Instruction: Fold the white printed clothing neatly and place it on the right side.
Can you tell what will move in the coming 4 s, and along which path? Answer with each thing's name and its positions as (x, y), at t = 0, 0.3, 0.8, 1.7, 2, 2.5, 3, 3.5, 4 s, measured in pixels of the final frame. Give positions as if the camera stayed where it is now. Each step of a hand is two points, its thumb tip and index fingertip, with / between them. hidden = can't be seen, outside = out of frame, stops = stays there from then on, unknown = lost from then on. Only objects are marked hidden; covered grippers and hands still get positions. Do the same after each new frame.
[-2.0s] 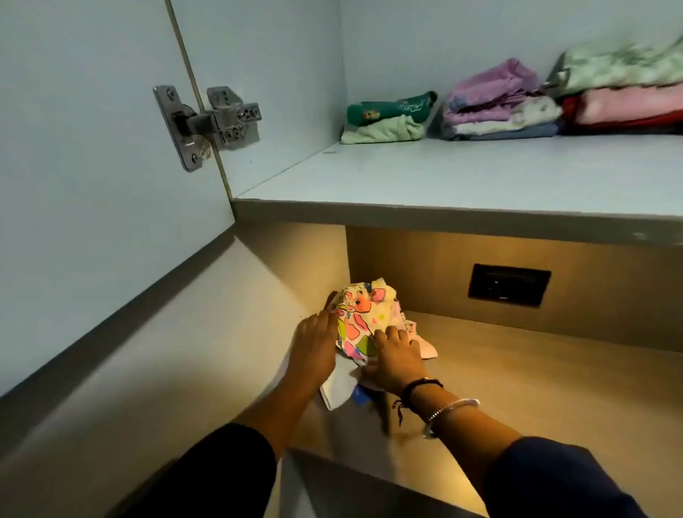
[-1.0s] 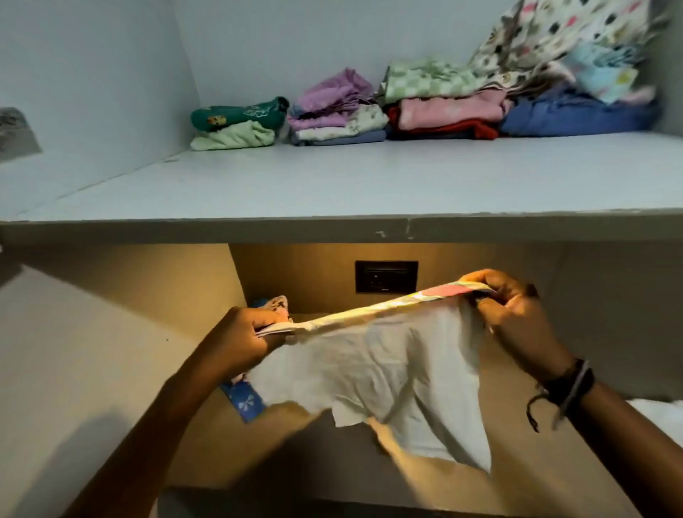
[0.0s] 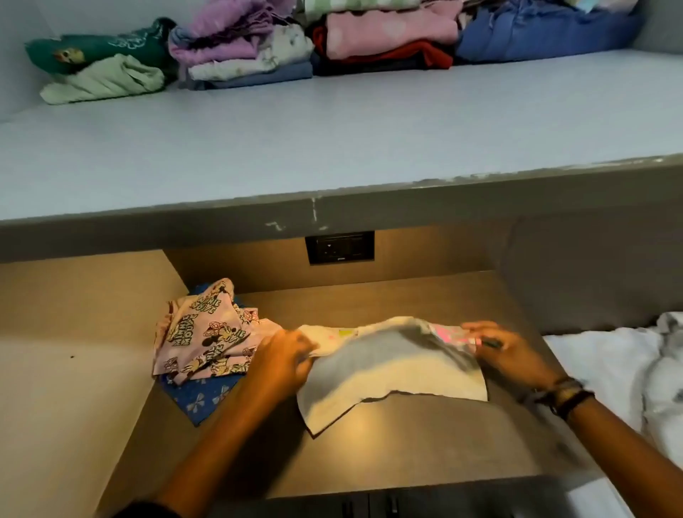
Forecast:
white shirt with colorful print: (390, 361) (387, 365) (379, 372) (380, 413) (375, 431) (370, 417) (361, 453) (359, 424) (398, 429)
left hand: (314, 357)/(318, 348) (328, 421)/(327, 397) (346, 439)/(359, 410) (368, 492)/(371, 483) (353, 409)/(352, 406) (353, 509)/(369, 444) (345, 446)/(348, 454) (324, 382)/(303, 373) (384, 414)/(385, 413)
right hand: (475, 351)/(463, 345) (479, 394)/(468, 368) (405, 328)/(405, 319) (445, 478)/(427, 462) (413, 410)/(418, 415) (393, 511)/(382, 445) (391, 448)/(398, 454) (375, 408)/(384, 378) (405, 418)/(403, 416)

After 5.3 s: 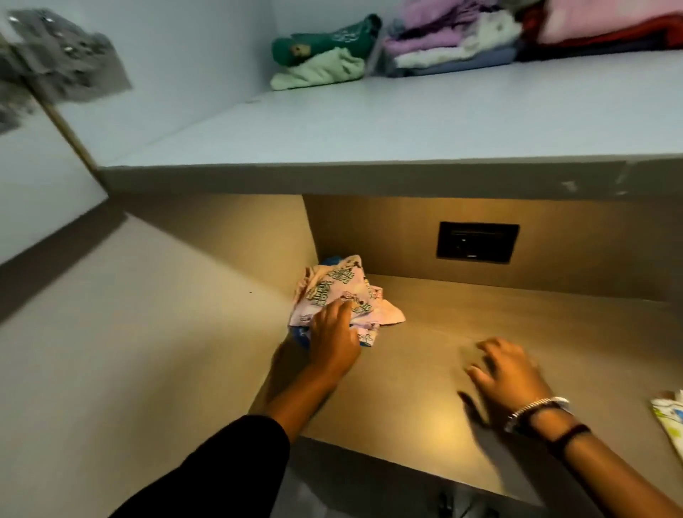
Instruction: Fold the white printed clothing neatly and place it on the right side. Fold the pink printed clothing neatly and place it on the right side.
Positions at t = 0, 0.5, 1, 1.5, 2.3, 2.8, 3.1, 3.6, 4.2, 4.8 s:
pink Minnie Mouse print garment: (339, 296) (345, 310) (455, 442) (457, 450) (491, 412) (449, 406) (473, 405) (493, 413) (521, 430) (627, 440)
left hand: (355, 325)/(348, 297) (324, 321)/(327, 314) (376, 384)/(371, 376) (407, 409)/(400, 398) (457, 374)/(465, 370) (408, 404)/(411, 396) (451, 383)/(441, 364) (522, 468)/(511, 415) (461, 400)/(472, 408) (625, 419)/(621, 413)
right hand: (471, 369)/(479, 350) (363, 291)/(367, 299) (499, 426)/(500, 426) (418, 382)/(430, 369) (447, 435)/(487, 399) (458, 418)/(472, 399) (459, 413)/(446, 392) (500, 407)/(497, 393) (462, 433)/(496, 420) outside/(655, 410)

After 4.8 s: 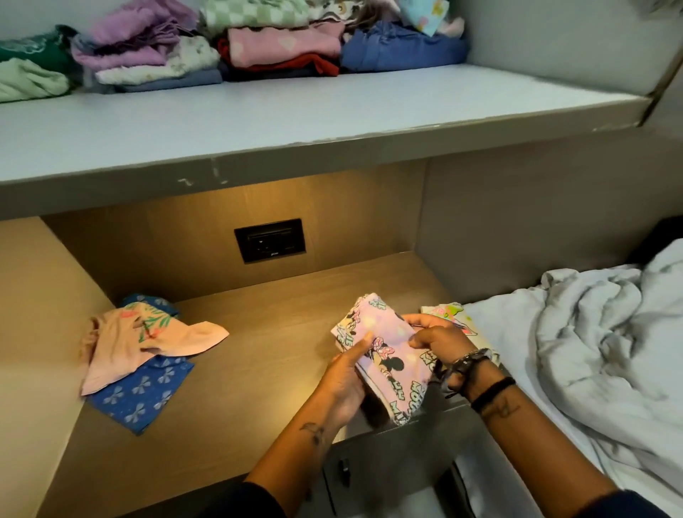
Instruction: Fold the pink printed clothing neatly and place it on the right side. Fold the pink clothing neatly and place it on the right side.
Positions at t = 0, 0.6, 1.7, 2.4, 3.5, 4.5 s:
pink Minnie Mouse print garment: (386, 355) (459, 335) hidden (454, 341) stops
peach-pink shirt with floral print: (139, 339) (139, 339) (150, 334) (204, 318) (330, 403) (310, 359)
left hand: (378, 341)/(382, 338) (442, 328)/(422, 310) (119, 376)/(108, 346) (55, 302)/(60, 287) (215, 429)/(198, 397) (220, 306)/(218, 312)
right hand: (416, 348)/(396, 326) (481, 335)/(479, 322) (193, 358)/(193, 341) (253, 255)/(248, 258) (355, 332)/(369, 344) (314, 288)/(332, 287)

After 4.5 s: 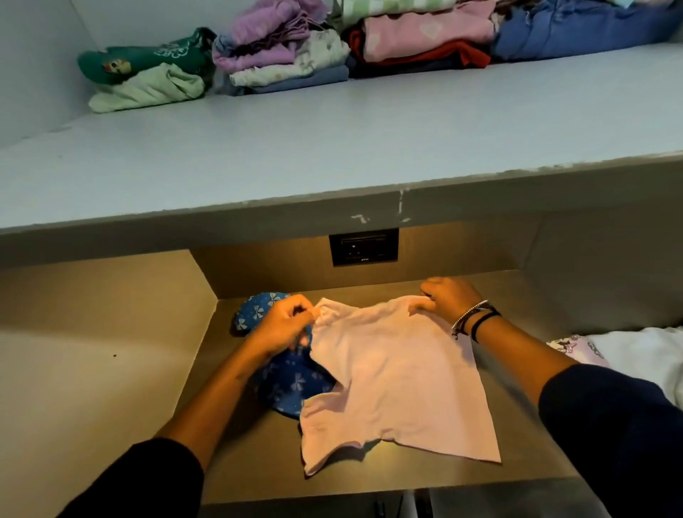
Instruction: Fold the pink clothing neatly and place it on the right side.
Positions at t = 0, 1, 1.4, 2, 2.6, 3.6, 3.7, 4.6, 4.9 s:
peach-pink shirt with floral print: (395, 379) (381, 406) (379, 386) (407, 417) (397, 423) (380, 384) (382, 387) (386, 404) (389, 407)
left hand: (314, 313)/(312, 320) (302, 431)/(297, 435) (348, 441)/(347, 407) outside/(391, 459) (367, 483)/(378, 483) (378, 410)/(380, 368) (374, 466)/(382, 402) (361, 399)/(358, 398) (368, 398)/(348, 380)
right hand: (409, 305)/(428, 304) (452, 422)/(456, 416) (425, 363)/(432, 344) (411, 501)/(407, 451) (449, 511)/(428, 493) (383, 412)/(381, 378) (396, 456)/(385, 400) (394, 408)/(395, 387) (411, 398)/(414, 390)

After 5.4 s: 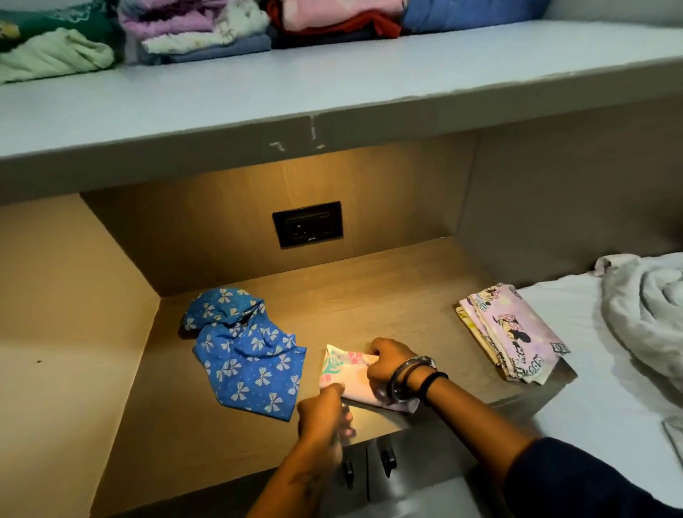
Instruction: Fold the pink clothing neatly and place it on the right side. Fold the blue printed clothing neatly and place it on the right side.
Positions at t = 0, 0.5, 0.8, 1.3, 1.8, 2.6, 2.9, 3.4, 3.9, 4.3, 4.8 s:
peach-pink shirt with floral print: (361, 377) (437, 329) (512, 304) (502, 320) stops
blue bow-print pants: (243, 352) (243, 352) (243, 352) (243, 352) (251, 347) (289, 410) (285, 407) (317, 392) (311, 400) (303, 374) (316, 417)
left hand: (339, 386)/(338, 395) (438, 316)/(434, 306) (511, 305)/(491, 288) (500, 322)/(496, 304) (262, 351)/(254, 333) (239, 388)/(225, 380) (230, 383)/(226, 393) (269, 422)/(268, 420) (292, 351)/(281, 351) (258, 321)/(245, 320) (305, 338)/(294, 344)
right hand: (373, 370)/(369, 361) (456, 332)/(451, 327) (534, 312)/(532, 303) (518, 351)/(510, 319) (344, 357)/(344, 332) (292, 358)/(298, 327) (260, 339)/(260, 342) (375, 349)/(367, 350) (329, 338)/(331, 335) (372, 282)/(367, 286) (354, 323)/(343, 324)

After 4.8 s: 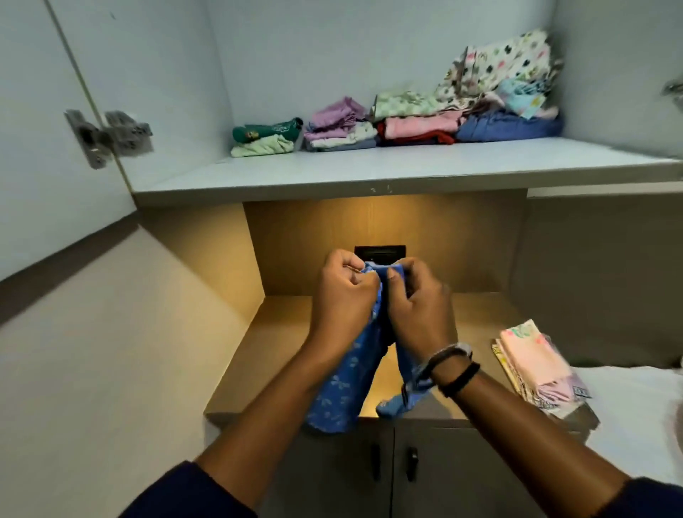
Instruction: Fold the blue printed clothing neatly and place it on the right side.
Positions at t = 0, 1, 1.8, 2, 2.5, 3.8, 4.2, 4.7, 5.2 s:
blue bow-print pants: (365, 342) (376, 399) (356, 347) (348, 364) (354, 352) (373, 354) (387, 365) (388, 362) (495, 324)
left hand: (370, 276)/(365, 270) (374, 296)/(368, 292) (280, 312)/(275, 315) (282, 344)/(277, 350) (333, 317)/(326, 322) (373, 327)/(372, 335) (399, 338)/(391, 345) (389, 359)/(383, 362) (494, 314)/(492, 313)
right hand: (393, 270)/(389, 272) (371, 368)/(367, 342) (414, 348)/(427, 349) (408, 347)/(413, 334) (370, 360)/(371, 350) (382, 372)/(376, 367) (406, 376)/(405, 382) (394, 358)/(408, 368) (497, 314)/(505, 311)

